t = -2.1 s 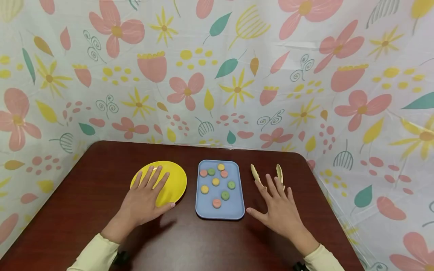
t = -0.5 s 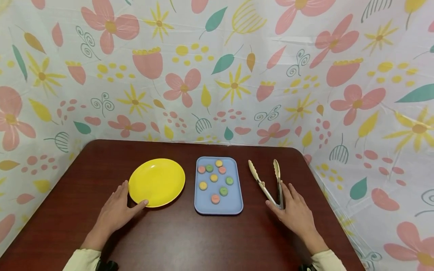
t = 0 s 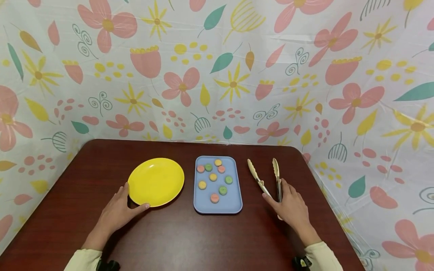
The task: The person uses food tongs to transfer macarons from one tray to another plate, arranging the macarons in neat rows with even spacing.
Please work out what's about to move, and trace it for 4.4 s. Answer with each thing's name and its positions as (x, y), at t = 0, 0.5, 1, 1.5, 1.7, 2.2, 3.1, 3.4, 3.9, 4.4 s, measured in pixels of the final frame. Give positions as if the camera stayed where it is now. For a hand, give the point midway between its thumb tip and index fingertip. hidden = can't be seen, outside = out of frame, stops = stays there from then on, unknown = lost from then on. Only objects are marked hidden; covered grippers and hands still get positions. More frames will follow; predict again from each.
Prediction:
cream-tipped metal tongs: (270, 184) (270, 184) (270, 184) (270, 185) (270, 185) (275, 182) (268, 182) (259, 186) (248, 195) (245, 199)
right hand: (281, 186) (280, 186) (278, 188) (278, 189) (278, 189) (284, 185) (277, 185) (271, 189) (259, 198) (256, 202)

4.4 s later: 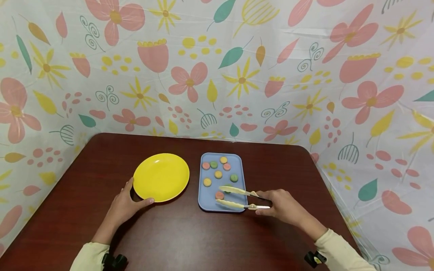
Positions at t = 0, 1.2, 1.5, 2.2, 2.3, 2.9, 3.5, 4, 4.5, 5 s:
cream-tipped metal tongs: (252, 200) (248, 192) (233, 180) (204, 162) (201, 162) (183, 163) (177, 165) (176, 165) (187, 162) (213, 165)
pink macaron: (220, 195) (215, 187) (200, 175) (173, 160) (171, 159) (157, 162) (153, 164) stops
right hand: (262, 202) (256, 195) (242, 182) (213, 165) (210, 164) (195, 165) (188, 166) (187, 165) (197, 164) (221, 167)

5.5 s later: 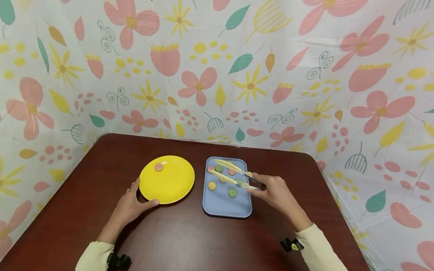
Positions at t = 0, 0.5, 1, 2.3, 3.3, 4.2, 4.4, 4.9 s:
cream-tipped metal tongs: (244, 178) (266, 196) (266, 203) (264, 203) (252, 181) (219, 163) (214, 162) (203, 164)
green macaron: (233, 193) (233, 193) (233, 193) (233, 192) (220, 170) (187, 156) (183, 156) (175, 159)
right hand: (255, 182) (274, 200) (275, 207) (272, 207) (260, 185) (228, 166) (222, 165) (213, 167)

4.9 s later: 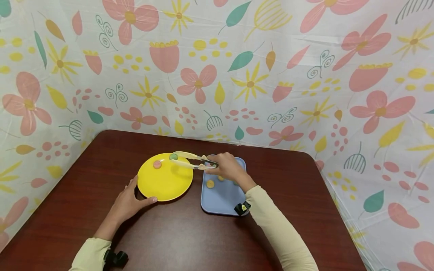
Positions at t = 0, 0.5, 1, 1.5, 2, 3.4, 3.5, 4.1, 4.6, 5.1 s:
cream-tipped metal tongs: (202, 163) (197, 164) (194, 166) (195, 165) (211, 165) (242, 191) (241, 192) (240, 193) (240, 194) (240, 188)
green macaron: (174, 157) (170, 160) (167, 162) stops
right hand: (211, 165) (206, 166) (203, 167) (205, 168) (219, 168) (251, 194) (250, 194) (249, 196) (249, 197) (249, 190)

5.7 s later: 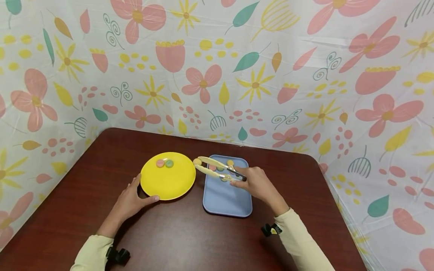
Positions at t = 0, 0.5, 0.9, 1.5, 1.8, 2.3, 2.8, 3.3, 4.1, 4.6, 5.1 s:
cream-tipped metal tongs: (230, 172) (221, 166) (215, 164) (207, 166) (207, 167) (209, 165) (234, 164) (257, 174) (270, 189) stops
yellow macaron: (197, 162) (190, 158) (186, 158) (181, 161) (181, 163) stops
right hand: (238, 176) (230, 170) (224, 167) (216, 169) (216, 171) (219, 169) (242, 167) (265, 178) (278, 193) (278, 197) (278, 197)

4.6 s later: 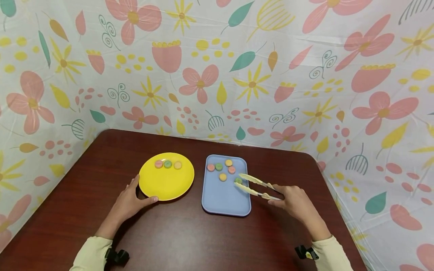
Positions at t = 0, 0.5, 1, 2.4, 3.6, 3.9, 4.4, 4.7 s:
cream-tipped metal tongs: (267, 190) (267, 190) (267, 190) (246, 166) (202, 160) (192, 166) (185, 171) (184, 171)
green macaron: (238, 181) (238, 181) (238, 181) (215, 158) (169, 155) (161, 163) (157, 170) (157, 172)
right hand: (276, 195) (276, 196) (276, 196) (255, 169) (211, 164) (201, 169) (195, 173) (194, 175)

